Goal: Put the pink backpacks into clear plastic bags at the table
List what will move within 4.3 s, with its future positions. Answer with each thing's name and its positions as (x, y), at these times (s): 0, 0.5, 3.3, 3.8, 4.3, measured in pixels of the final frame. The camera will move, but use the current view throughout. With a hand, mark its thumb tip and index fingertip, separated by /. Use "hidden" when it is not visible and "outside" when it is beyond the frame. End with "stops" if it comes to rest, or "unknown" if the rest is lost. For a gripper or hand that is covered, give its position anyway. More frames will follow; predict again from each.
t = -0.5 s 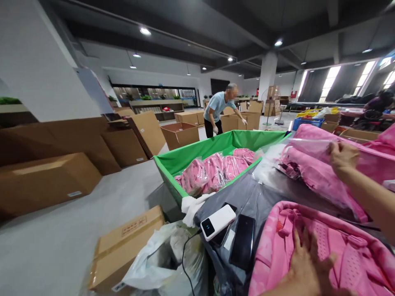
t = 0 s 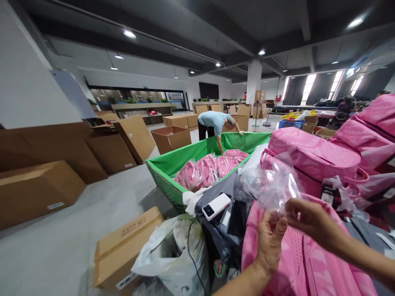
pink backpack: (305, 263) (305, 263) (305, 263) (305, 263) (335, 282)
clear plastic bag: (275, 185) (273, 211) hidden hidden (331, 272)
left hand: (283, 218)/(285, 217) (242, 258)/(242, 275) unknown
right hand: (281, 215)/(293, 220) (277, 208)/(281, 218) unknown

